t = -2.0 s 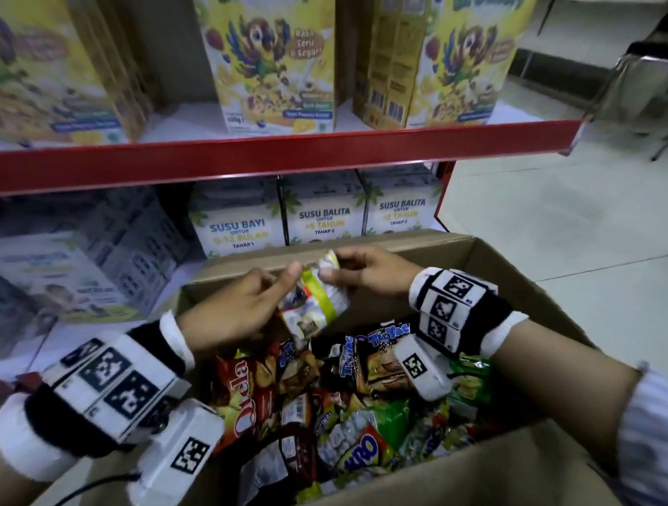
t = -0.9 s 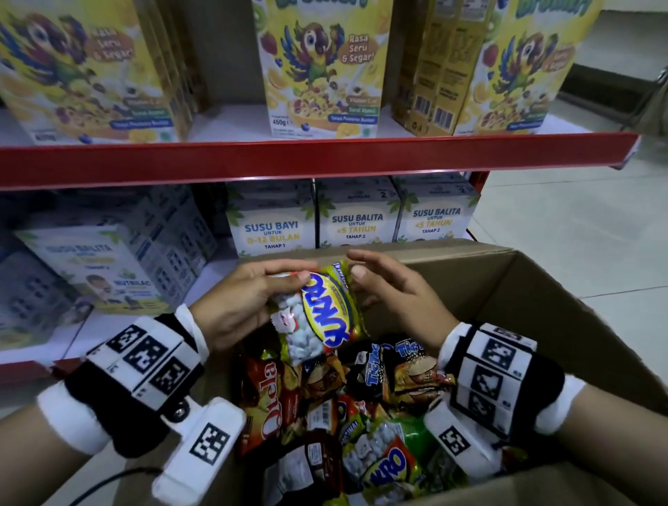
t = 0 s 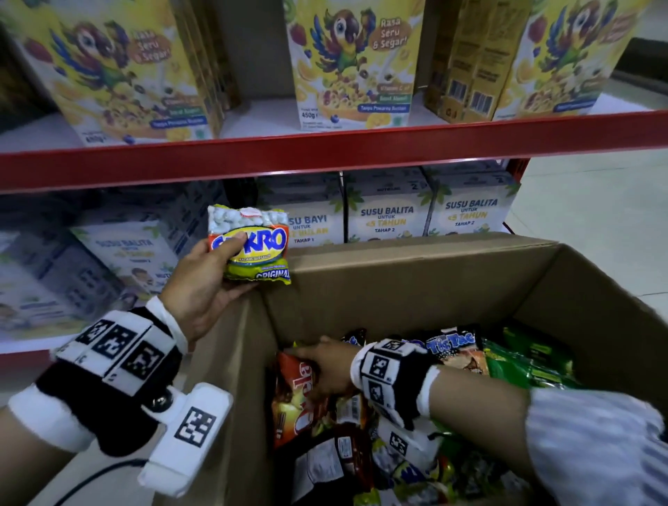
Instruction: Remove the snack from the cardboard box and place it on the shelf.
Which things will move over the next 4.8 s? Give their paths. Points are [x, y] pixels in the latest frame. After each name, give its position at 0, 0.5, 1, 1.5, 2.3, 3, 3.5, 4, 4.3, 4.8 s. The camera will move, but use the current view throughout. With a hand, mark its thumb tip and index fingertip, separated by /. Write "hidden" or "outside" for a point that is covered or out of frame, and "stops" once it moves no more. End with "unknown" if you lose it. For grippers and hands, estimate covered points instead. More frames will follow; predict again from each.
yellow Sukro peanut packet: [249, 244] [277, 202] [349, 208] [288, 226] [222, 233] [285, 207] [290, 188] [234, 171] [250, 195] [273, 199]
red Qtela chips bag: [295, 396] [405, 256] [439, 242] [358, 251] [287, 248] [353, 222] [364, 200] [311, 142] [324, 174] [340, 191]
red Qtela chips bag: [329, 462] [329, 462] [329, 462] [329, 462] [333, 405] [479, 245] [556, 190] [487, 132] [426, 197] [436, 182]
left hand: [244, 231]/[246, 228] [270, 194]/[282, 191] [381, 201]/[382, 202] [345, 266]/[324, 219] [278, 255]/[270, 222] [352, 230]/[329, 191] [366, 204]/[339, 166] [320, 160]/[268, 137] [328, 194]/[274, 170] [338, 203]/[293, 174]
right hand: [307, 394]/[289, 348] [408, 233]/[398, 217] [455, 196]/[440, 191] [397, 346]/[387, 313] [356, 386]/[331, 366] [488, 160]/[449, 189] [500, 166]/[464, 164] [487, 107]/[476, 120] [481, 180]/[471, 178] [461, 264]/[435, 227]

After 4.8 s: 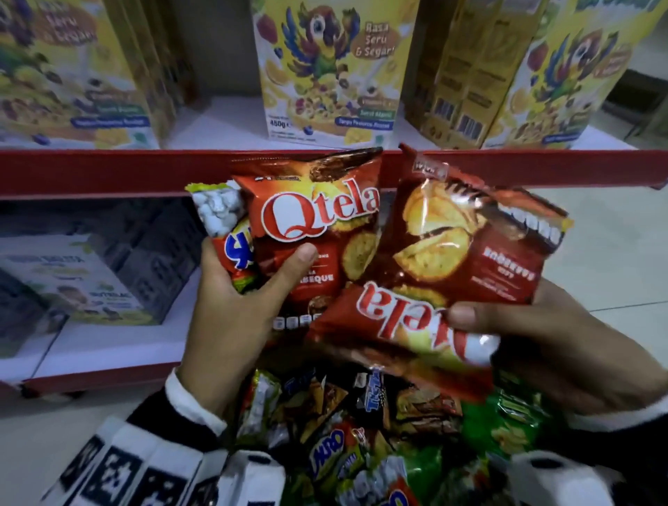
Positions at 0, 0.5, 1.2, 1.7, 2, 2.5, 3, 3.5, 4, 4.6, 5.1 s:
yellow Sukro peanut packet: [229, 236] [257, 244] [271, 255] [258, 252] [262, 254] [263, 248] [257, 259] hidden hidden hidden hidden
red Qtela chips bag: [313, 238] [336, 251] [314, 293] [323, 239] [325, 252] [314, 255] [319, 261] hidden hidden hidden hidden
red Qtela chips bag: [444, 271] [392, 351] [383, 301] [385, 297] [408, 284] [385, 273] [409, 295] hidden hidden hidden hidden
left hand: [310, 248]/[256, 201] [319, 270]/[290, 219] [316, 270]/[303, 239] [303, 263]/[282, 237] [304, 257]/[287, 239] [306, 252]/[281, 233] [323, 263]/[301, 256] unknown
right hand: [456, 342]/[421, 278] [452, 375]/[435, 303] [455, 261]/[417, 266] [470, 297]/[442, 281] [484, 258]/[457, 269] [410, 291]/[402, 267] [439, 304]/[428, 290] unknown

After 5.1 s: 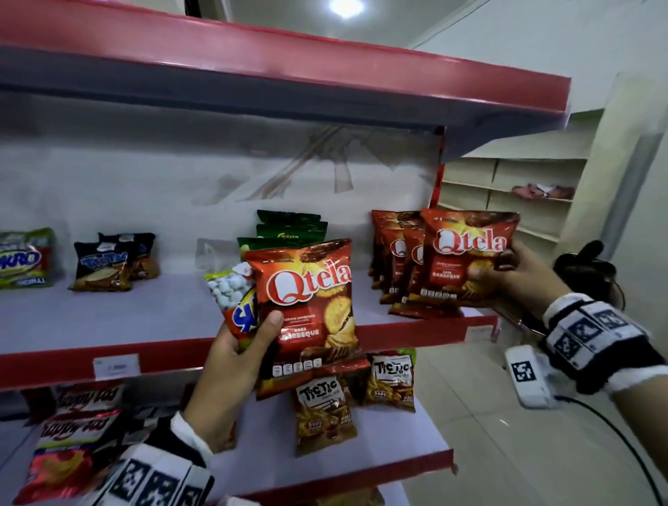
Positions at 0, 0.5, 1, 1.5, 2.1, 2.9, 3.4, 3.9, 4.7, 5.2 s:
yellow Sukro peanut packet: [236, 304] [303, 294] [298, 291] [306, 280] [317, 268] [190, 224] [192, 233] [191, 238] [17, 242] [1, 264]
red Qtela chips bag: [305, 313] [367, 300] [361, 299] [367, 290] [412, 244] [341, 218] [330, 231] [325, 233] stops
red Qtela chips bag: [462, 261] [420, 281] [429, 280] [467, 272] stops
row of green Chitato Lite bags: [282, 235] [282, 235] [282, 235] [282, 235] [282, 235] [282, 235] [282, 235] [282, 235] [274, 288] [253, 290]
left hand: [280, 321]/[278, 298] [339, 309]/[330, 292] [336, 308]/[326, 289] [345, 295]/[331, 277] [320, 273]/[325, 266] [182, 215]/[204, 223] [187, 224]/[200, 232] [186, 228]/[199, 237] [13, 233]/[11, 256] outside
right hand: [467, 274]/[479, 246] [436, 292]/[450, 259] [441, 277]/[490, 241] [428, 275]/[445, 243] [409, 264]/[421, 214] [349, 212]/[374, 198] [341, 240]/[347, 242] [350, 231]/[360, 231] [279, 276]/[306, 232] [257, 280]/[307, 230]

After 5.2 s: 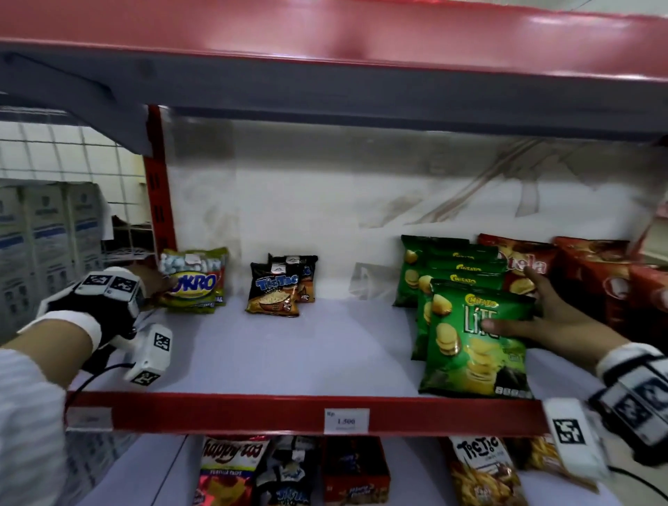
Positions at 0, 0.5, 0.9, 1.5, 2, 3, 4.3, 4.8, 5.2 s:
red Qtela chips bag: outside outside outside outside outside outside [661, 333] outside outside
red Qtela chips bag: hidden hidden hidden hidden hidden [665, 318] [520, 294] [555, 295] [549, 296]
row of green Chitato Lite bags: [478, 339] [478, 340] [478, 338] [469, 341] [449, 338] [433, 329] stops
left hand: [173, 270]/[153, 264] [177, 285]/[159, 284] [263, 244]/[231, 233] [437, 339]/[395, 273] [437, 349]/[391, 311] [494, 253]/[434, 208] [549, 288]/[490, 268] [579, 300]/[558, 303] [590, 375]/[609, 384]
right hand: [487, 328]/[519, 264] [485, 326]/[522, 267] [491, 317]/[527, 259] [491, 235]/[493, 251] [434, 257]/[432, 268] outside outside outside outside

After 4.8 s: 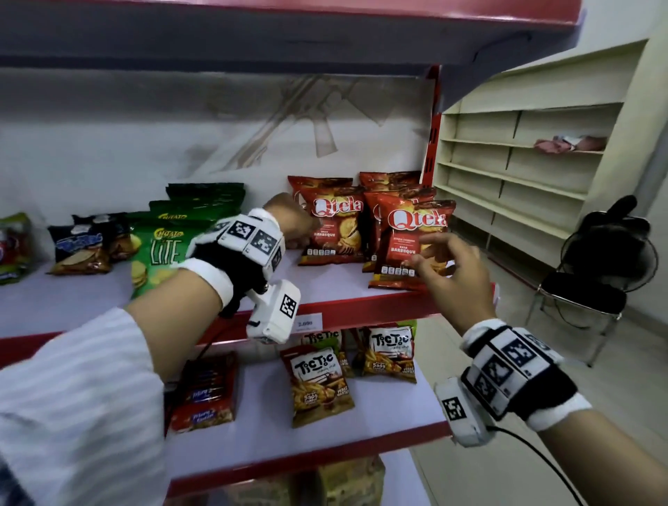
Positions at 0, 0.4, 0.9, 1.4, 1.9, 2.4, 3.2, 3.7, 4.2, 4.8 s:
left hand: [321, 224]/[312, 228] [288, 282]/[288, 286] [277, 442]/[275, 437] outside outside outside outside outside outside outside
right hand: [413, 257]/[419, 243] [353, 307]/[357, 308] [308, 449]/[307, 431] outside outside outside outside outside outside outside

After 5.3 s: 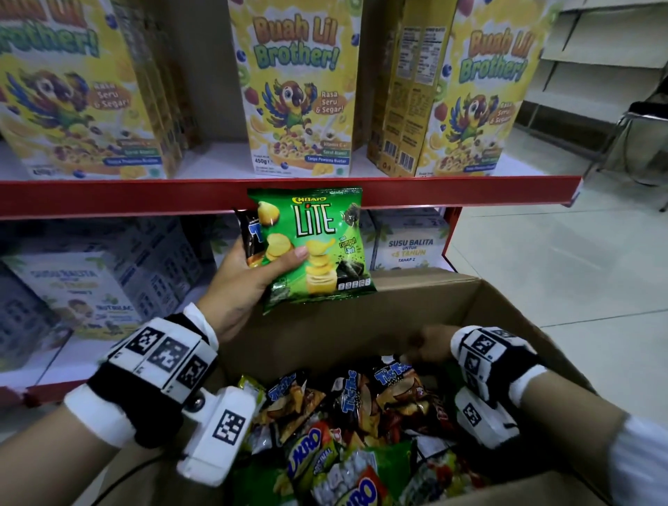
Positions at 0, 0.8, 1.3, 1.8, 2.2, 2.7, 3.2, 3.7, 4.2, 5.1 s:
black TicTac snack packet: [252, 238] [248, 233] [259, 204] [296, 182] [306, 189] [300, 145] outside hidden hidden hidden
green Chitato Lite bag: [311, 245] [309, 239] [322, 214] [341, 204] [362, 187] [354, 170] [329, 56] hidden hidden hidden
black TicTac snack packet: [399, 384] [381, 371] [432, 192] [434, 186] [452, 171] [414, 138] outside hidden hidden hidden
left hand: [302, 254]/[288, 226] [301, 251]/[282, 218] [323, 221]/[302, 188] [320, 174]/[320, 156] [299, 162]/[311, 153] [340, 154]/[311, 134] outside unknown
right hand: [398, 358]/[405, 350] [388, 370]/[381, 356] [441, 192]/[421, 186] [437, 186]/[421, 175] [459, 174]/[445, 165] [424, 155]/[419, 152] outside unknown

